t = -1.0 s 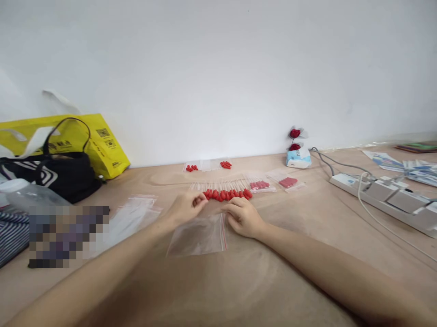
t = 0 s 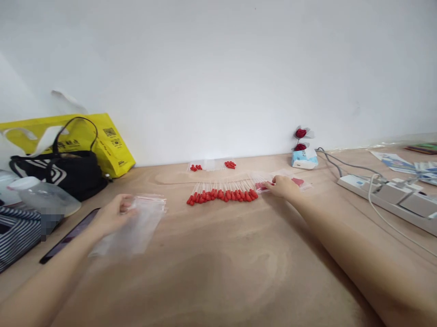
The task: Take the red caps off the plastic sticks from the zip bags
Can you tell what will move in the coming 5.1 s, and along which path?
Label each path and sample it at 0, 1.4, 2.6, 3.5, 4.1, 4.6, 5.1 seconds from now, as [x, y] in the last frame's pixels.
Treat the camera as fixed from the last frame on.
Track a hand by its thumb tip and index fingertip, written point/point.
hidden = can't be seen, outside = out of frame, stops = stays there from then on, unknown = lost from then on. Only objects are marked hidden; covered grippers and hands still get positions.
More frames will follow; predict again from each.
clear zip bag of red-capped sticks: [262, 183] [216, 234] [216, 230] [217, 237] [212, 235] stops
left hand: [143, 202]/[133, 198] [186, 209]/[193, 202] [230, 244]/[232, 217] [232, 224]/[230, 228] [222, 219]/[226, 225] [214, 248]/[221, 221] [217, 243]/[223, 221]
right hand: [265, 183]/[274, 186] [228, 224]/[231, 218] [238, 231]/[232, 232] [235, 229]/[239, 233] [238, 227]/[242, 232] [237, 229]/[230, 231] [232, 242]/[226, 231]

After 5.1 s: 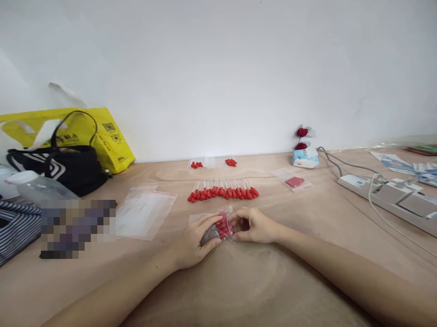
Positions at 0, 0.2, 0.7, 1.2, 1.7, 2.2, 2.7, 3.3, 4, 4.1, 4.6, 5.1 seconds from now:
small bunch of red-capped sticks: hidden hidden [234, 223] [247, 221] [273, 176] [260, 189] stops
right hand: [233, 238]/[228, 227] [234, 240]/[230, 228] [244, 228]/[238, 222] [249, 230]/[245, 220] [271, 178]/[274, 175] [261, 188]/[263, 186] [263, 187]/[263, 188] [239, 218]/[239, 221] [229, 241]/[231, 222] [230, 243]/[231, 222] [234, 239]/[229, 230] [229, 236]/[227, 226]

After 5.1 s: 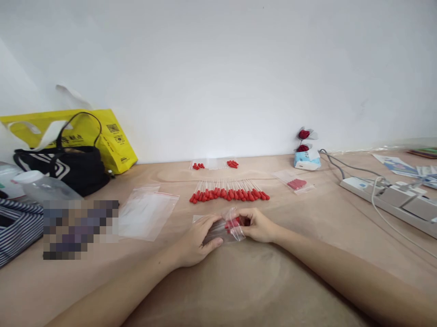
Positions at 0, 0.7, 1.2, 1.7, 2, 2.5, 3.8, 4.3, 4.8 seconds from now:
clear zip bag of red-capped sticks: [222, 228] [224, 226] [224, 225] [223, 226] [225, 226] [214, 233] [138, 226] stops
clear zip bag of red-capped sticks: [294, 183] [294, 183] [294, 183] [294, 183] [294, 183] [294, 183] [210, 231] [231, 236] [229, 228]
bunch of red-capped sticks: [230, 224] [263, 178] [255, 183] [262, 187] [261, 190] stops
left hand: [220, 240]/[223, 218] [220, 240]/[224, 219] [221, 240]/[224, 220] [220, 240]/[224, 220] [219, 233]/[222, 220] [208, 229]/[204, 223] [189, 217]/[193, 218] [215, 234]/[213, 233] [223, 213]/[218, 210]
right hand: [231, 237]/[229, 227] [266, 178]/[268, 176] [251, 186]/[252, 183] [260, 184]/[257, 182] [262, 188]/[258, 185] [275, 181]/[275, 181] [232, 231]/[229, 237] [241, 215]/[233, 218] [241, 241]/[225, 228]

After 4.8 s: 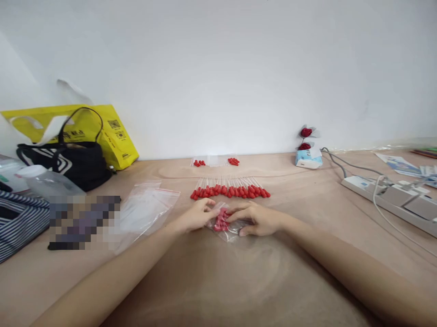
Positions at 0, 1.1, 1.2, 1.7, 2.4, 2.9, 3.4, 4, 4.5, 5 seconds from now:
clear zip bag of red-capped sticks: [229, 224] [233, 220] [232, 220] [234, 220] [235, 220] [231, 224] [230, 224] [233, 221] [236, 216] [235, 217]
left hand: [223, 210]/[218, 207] [230, 216]/[219, 222] [230, 217]/[218, 222] [228, 216]/[218, 222] [219, 224]/[224, 228] [218, 222]/[222, 226] [218, 221]/[219, 226] [220, 224]/[222, 228] [222, 227]/[219, 233] [222, 228]/[223, 232]
right hand: [240, 237]/[225, 224] [217, 223]/[227, 228] [220, 221]/[227, 229] [227, 219]/[230, 230] [231, 221]/[231, 229] [228, 226]/[219, 224] [225, 230]/[227, 231] stops

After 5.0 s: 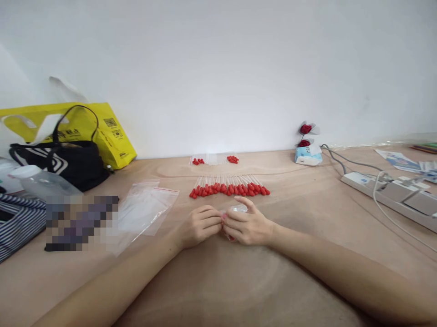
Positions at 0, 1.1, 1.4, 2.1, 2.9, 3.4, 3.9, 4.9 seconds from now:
clear zip bag of red-capped sticks: [235, 215] [230, 220] [231, 219] [229, 218] [230, 218] [226, 218] stops
red-capped plastic stick: hidden hidden hidden hidden [221, 216] [205, 216] [210, 218] [197, 185]
left hand: [222, 227]/[223, 231] [218, 219]/[216, 218] [219, 214]/[220, 214] [222, 222]/[220, 207] [225, 216]/[225, 214] [204, 219]/[202, 213] [209, 227]/[204, 227] [201, 182]/[199, 189]
right hand: [227, 228]/[229, 229] [240, 228]/[232, 209] [240, 228]/[232, 210] [241, 223]/[236, 206] [239, 224]/[232, 206] [240, 224]/[233, 209] stops

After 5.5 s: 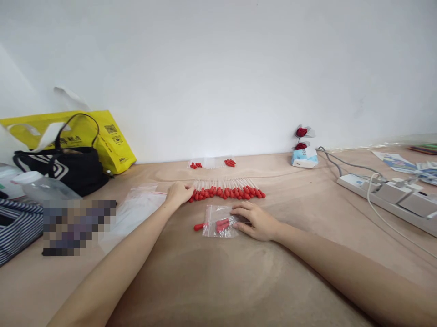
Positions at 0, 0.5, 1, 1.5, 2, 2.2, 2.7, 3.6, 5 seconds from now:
clear zip bag of red-capped sticks: [221, 221] [221, 222] [221, 221] [221, 221] [220, 222] [220, 222] [224, 222] [222, 219] [218, 231]
red-capped plastic stick: [203, 226] [203, 226] [199, 226] [200, 183] hidden hidden hidden hidden hidden
small bunch of red-capped sticks: [223, 225] [223, 225] [223, 225] [223, 225] [223, 225] [223, 225] [226, 224] [178, 194] [194, 193]
left hand: [195, 187]/[191, 196] [186, 187]/[186, 194] [190, 227]/[191, 230] [203, 184]/[205, 184] [224, 195]/[222, 189] [203, 208]/[204, 209] [221, 230]/[227, 220] [174, 198]/[175, 194] [214, 224]/[213, 208]
right hand: [235, 227]/[229, 216] [235, 227]/[229, 215] [235, 227]/[229, 215] [235, 228]/[229, 216] [234, 227]/[229, 216] [234, 228]/[229, 216] [234, 224]/[231, 217] [235, 222]/[231, 217] [234, 233]/[222, 223]

